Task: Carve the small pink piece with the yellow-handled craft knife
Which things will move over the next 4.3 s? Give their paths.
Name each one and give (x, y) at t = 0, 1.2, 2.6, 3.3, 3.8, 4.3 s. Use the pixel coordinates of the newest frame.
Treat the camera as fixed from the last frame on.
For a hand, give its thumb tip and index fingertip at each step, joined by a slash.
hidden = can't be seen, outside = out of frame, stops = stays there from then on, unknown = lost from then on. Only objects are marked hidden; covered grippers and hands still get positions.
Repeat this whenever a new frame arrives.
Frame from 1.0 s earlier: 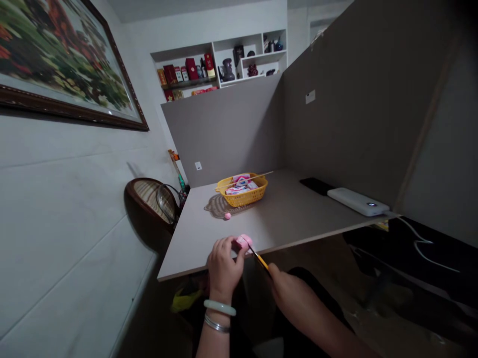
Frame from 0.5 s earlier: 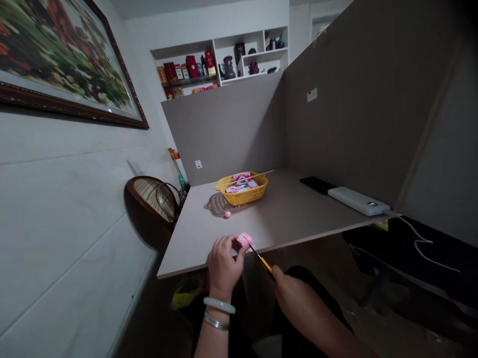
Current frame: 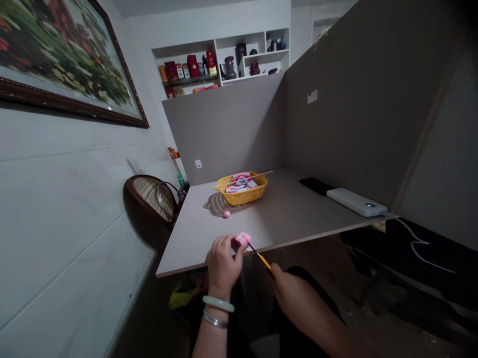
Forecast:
yellow-handled craft knife: (262, 260) (259, 253) (252, 248) stops
right hand: (272, 275)/(270, 282) (271, 269)/(268, 276) (264, 264)/(262, 269) (258, 260)/(257, 264) (261, 263)/(260, 267) (262, 263)/(261, 268)

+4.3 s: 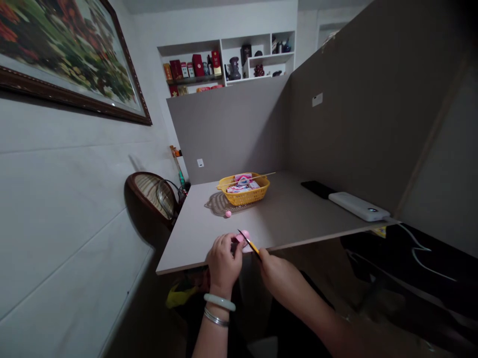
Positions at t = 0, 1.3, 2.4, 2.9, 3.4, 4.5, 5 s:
yellow-handled craft knife: (252, 246) (252, 247) (265, 263) (258, 254) (256, 251) (262, 261) (262, 259)
right hand: (264, 264)/(262, 268) (262, 263)/(260, 268) (277, 282)/(275, 290) (268, 272)/(267, 278) (269, 270)/(265, 274) (270, 274)/(269, 282) (272, 275)/(269, 281)

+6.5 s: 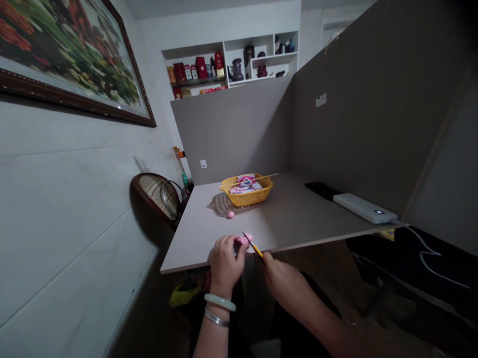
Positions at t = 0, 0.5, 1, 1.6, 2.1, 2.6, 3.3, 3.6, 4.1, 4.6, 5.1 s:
right hand: (272, 268)/(266, 271) (273, 268)/(269, 273) (267, 264)/(265, 269) (265, 263)/(265, 268) (266, 265)/(266, 271) (269, 267)/(270, 275) (268, 263)/(267, 269) (268, 264)/(267, 271) (270, 266)/(269, 274) (268, 265)/(269, 272) (263, 258)/(264, 266)

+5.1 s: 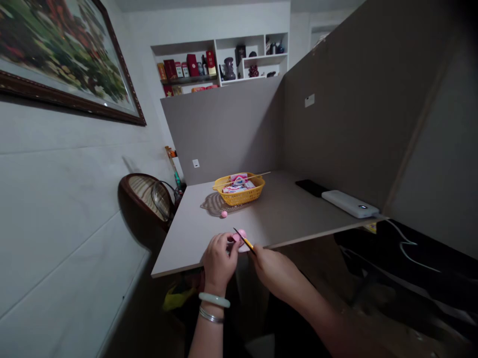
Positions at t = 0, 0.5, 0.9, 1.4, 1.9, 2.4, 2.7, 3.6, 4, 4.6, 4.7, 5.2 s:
yellow-handled craft knife: (247, 244) (260, 257) (263, 259) (257, 257) (252, 251) (250, 250) (256, 256) (256, 254) (256, 254) (251, 249) (258, 256) (262, 258)
right hand: (257, 257)/(258, 265) (270, 275)/(271, 284) (272, 275)/(274, 285) (264, 268)/(266, 278) (261, 265)/(261, 273) (260, 266)/(260, 273) (264, 269)/(263, 277) (263, 267)/(262, 275) (262, 267)/(262, 274) (260, 264)/(259, 270) (265, 268)/(264, 275) (268, 270)/(268, 279)

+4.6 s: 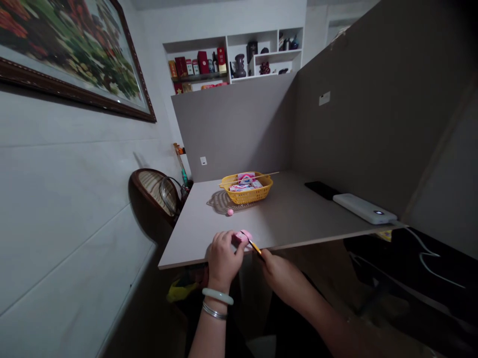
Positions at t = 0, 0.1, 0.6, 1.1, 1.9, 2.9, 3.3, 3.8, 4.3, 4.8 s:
yellow-handled craft knife: (255, 248) (262, 255) (266, 257) (264, 255) (252, 245) (250, 242) (249, 241) (255, 248) (263, 250) (258, 249)
right hand: (264, 263)/(263, 269) (269, 267)/(268, 275) (273, 269)/(272, 278) (271, 269)/(271, 278) (260, 257)/(262, 263) (259, 258)/(259, 263) (257, 256)/(257, 261) (262, 262)/(261, 268) (270, 265)/(270, 273) (267, 263)/(266, 270)

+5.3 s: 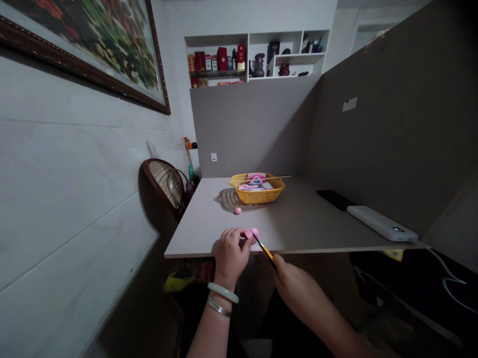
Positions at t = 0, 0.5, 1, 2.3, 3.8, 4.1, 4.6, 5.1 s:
yellow-handled craft knife: (266, 251) (262, 246) (258, 242) (258, 242) (264, 250) stops

